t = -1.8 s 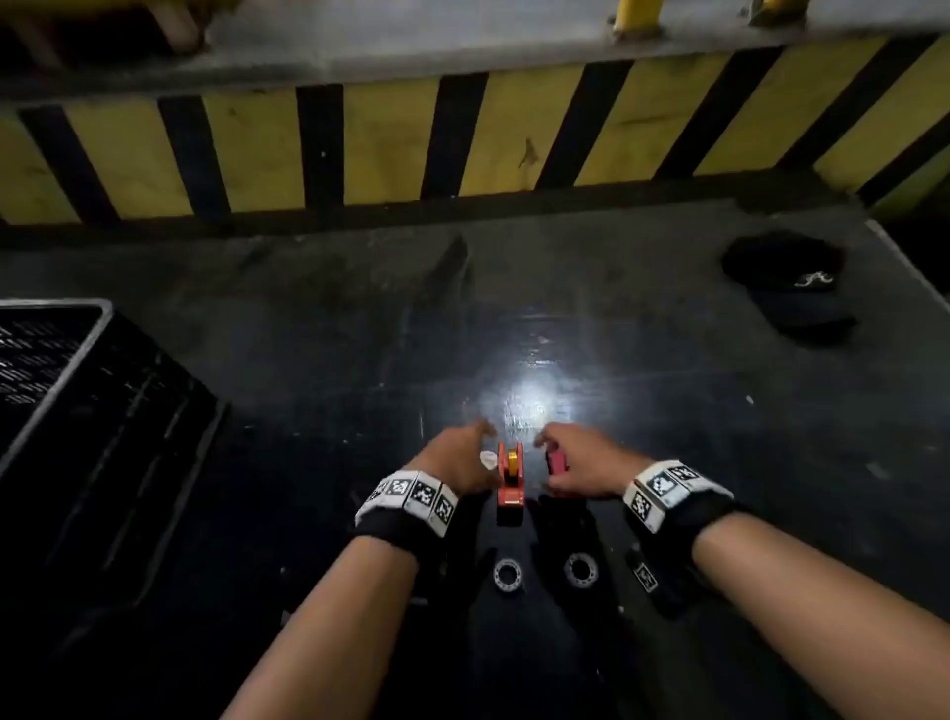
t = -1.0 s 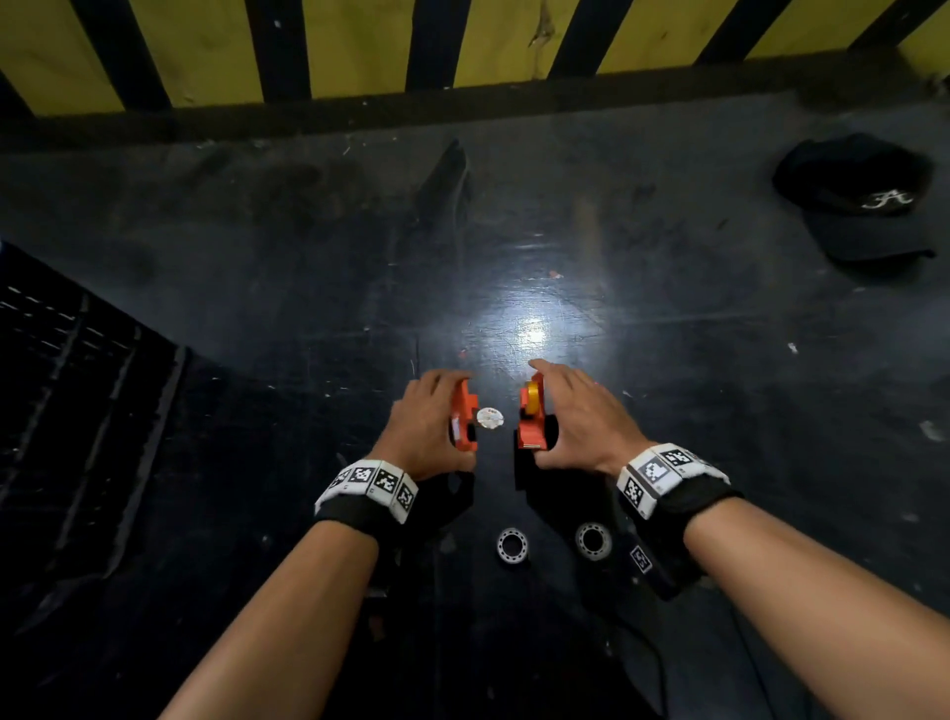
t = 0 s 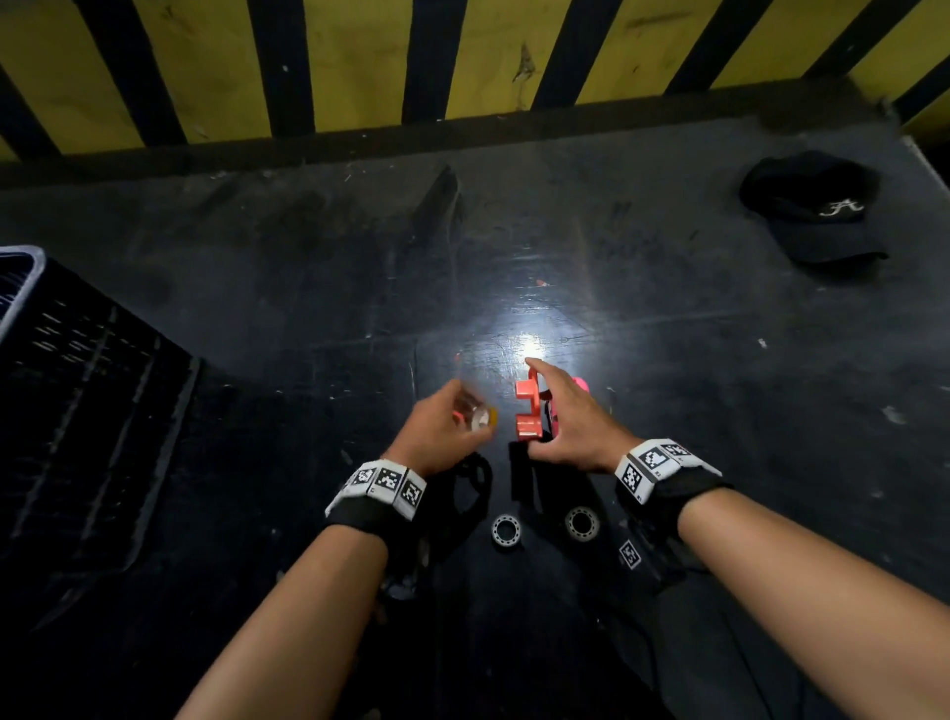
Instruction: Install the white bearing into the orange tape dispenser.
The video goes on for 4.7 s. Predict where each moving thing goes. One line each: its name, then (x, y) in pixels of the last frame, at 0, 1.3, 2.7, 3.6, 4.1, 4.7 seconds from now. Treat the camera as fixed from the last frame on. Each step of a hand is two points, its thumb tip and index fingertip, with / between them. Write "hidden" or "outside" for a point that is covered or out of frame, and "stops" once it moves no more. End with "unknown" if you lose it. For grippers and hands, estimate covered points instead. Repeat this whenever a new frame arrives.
orange tape dispenser main half: (530, 407) (528, 428) (530, 409) (537, 419) (535, 414) (535, 421)
orange tape dispenser side half: (460, 417) hidden (479, 403) (507, 407) (514, 407) (515, 429)
yellow bearing roll: (484, 419) (454, 502) stops
white bearing roll: (506, 530) (504, 408) (522, 390) (529, 397) (527, 395) (527, 405)
left hand: (492, 425)/(482, 411) (504, 431)/(499, 402) (493, 438)/(476, 384) (505, 454)/(501, 376) (520, 457)/(513, 369) (522, 402)/(525, 399)
right hand: (526, 449)/(530, 363) (530, 475)/(523, 387) (523, 441)/(521, 379) (533, 452)/(531, 385) (531, 454)/(528, 382) (531, 463)/(533, 382)

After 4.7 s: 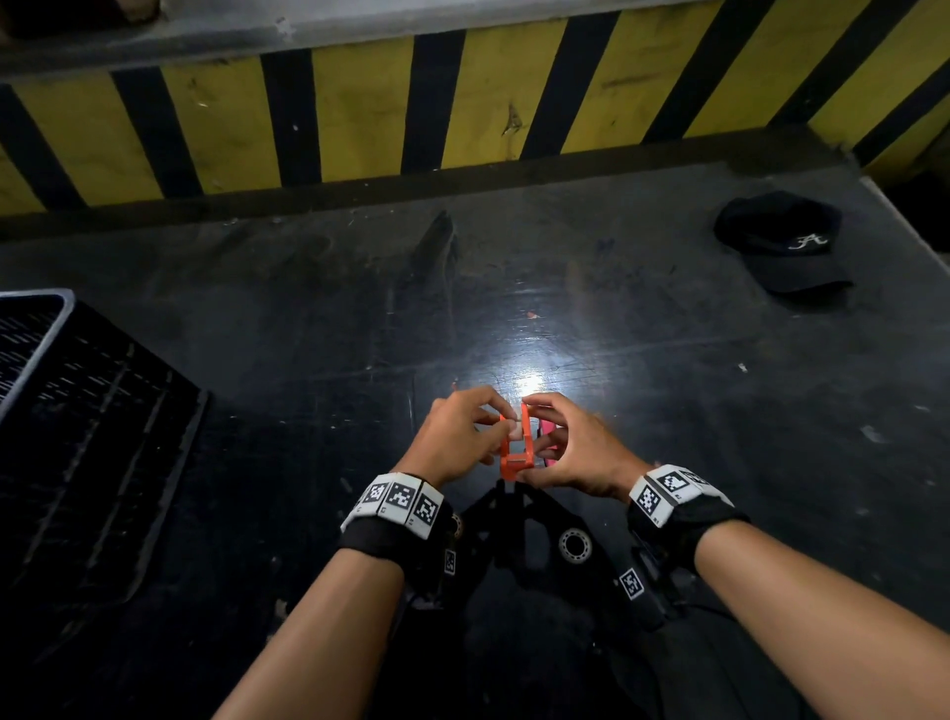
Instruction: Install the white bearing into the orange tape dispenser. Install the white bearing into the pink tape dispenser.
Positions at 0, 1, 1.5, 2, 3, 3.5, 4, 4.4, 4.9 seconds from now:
orange tape dispenser main half: (524, 442) (521, 449) (520, 448) (518, 452) (509, 424) (511, 437) (514, 452) stops
orange tape dispenser side half: (505, 450) (499, 439) (499, 445) (496, 449) (498, 420) (503, 432) (509, 445) stops
white bearing roll: (517, 428) (510, 433) (512, 429) (508, 436) (496, 423) hidden hidden hidden (498, 429)
white bearing roll: hidden hidden hidden hidden (555, 423) (542, 415) (522, 410) (524, 424) (521, 512)
left hand: (511, 424)/(514, 421) (508, 479)/(512, 472) (519, 473)/(506, 423) (509, 495)/(511, 398) (522, 450)/(514, 396) (544, 435)/(541, 406) (523, 424)/(527, 399) (525, 437)/(525, 409) (529, 522)/(524, 507)
right hand: (521, 483)/(522, 406) (525, 490)/(513, 419) (524, 490)/(512, 412) (532, 500)/(512, 420) (547, 467)/(549, 395) (541, 472)/(542, 395) (542, 411)/(541, 404) (534, 432)/(535, 425) (570, 465)/(574, 468)

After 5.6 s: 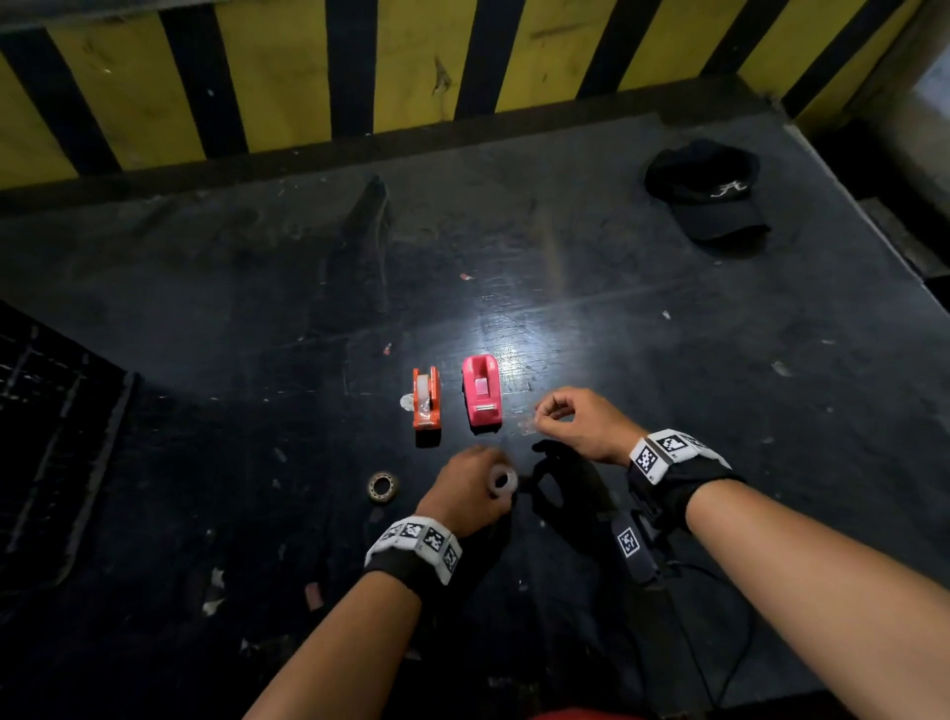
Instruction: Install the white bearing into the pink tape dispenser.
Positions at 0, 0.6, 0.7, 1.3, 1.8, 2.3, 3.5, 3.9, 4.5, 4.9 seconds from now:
pink tape dispenser: (481, 390) (481, 390) (481, 390) (481, 390) (481, 390) (480, 390) (465, 386) stops
white bearing roll: (503, 481) (452, 391) (453, 393) (453, 389) (461, 389) (446, 380) (462, 371) stops
small clear plastic spindle: (525, 423) (493, 393) (490, 393) (472, 385) hidden hidden hidden hidden hidden hidden
left hand: (511, 490)/(512, 468) (465, 418)/(471, 385) (465, 415)/(472, 392) (457, 404)/(464, 374) (460, 402)/(469, 379) (447, 393)/(443, 371) (466, 389)/(451, 350) (465, 363)/(467, 360) (463, 405)/(468, 396) (460, 408)/(470, 396)
right hand: (534, 425)/(538, 428) (500, 396)/(503, 401) (496, 394)/(499, 400) (479, 386)/(480, 392) (475, 391)/(478, 394) (482, 440)/(482, 355) (463, 429)/(466, 354) (464, 419)/(467, 348) (462, 416)/(463, 353) (477, 423)/(465, 355)

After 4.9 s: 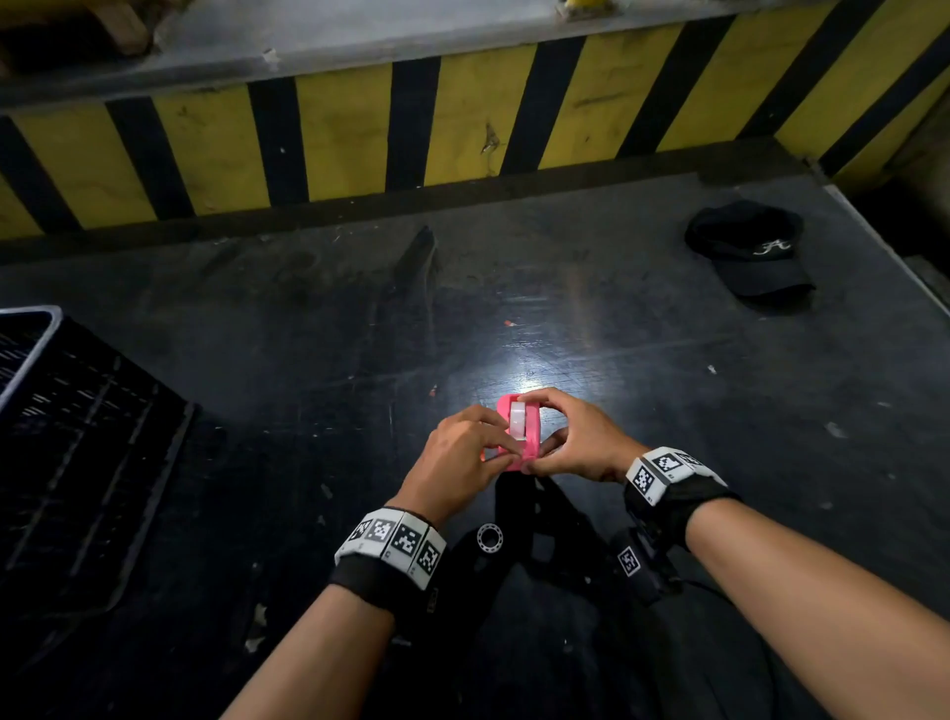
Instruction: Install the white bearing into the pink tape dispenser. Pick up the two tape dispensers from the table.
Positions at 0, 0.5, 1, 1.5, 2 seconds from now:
left hand: (514, 457)/(523, 446) (525, 463)/(509, 408) (501, 484)/(503, 405) (440, 516)/(438, 482) (431, 544)/(433, 512)
right hand: (528, 472)/(516, 404) (523, 476)/(515, 404) (532, 477)/(525, 392) (531, 484)/(524, 402) (474, 540)/(482, 501)

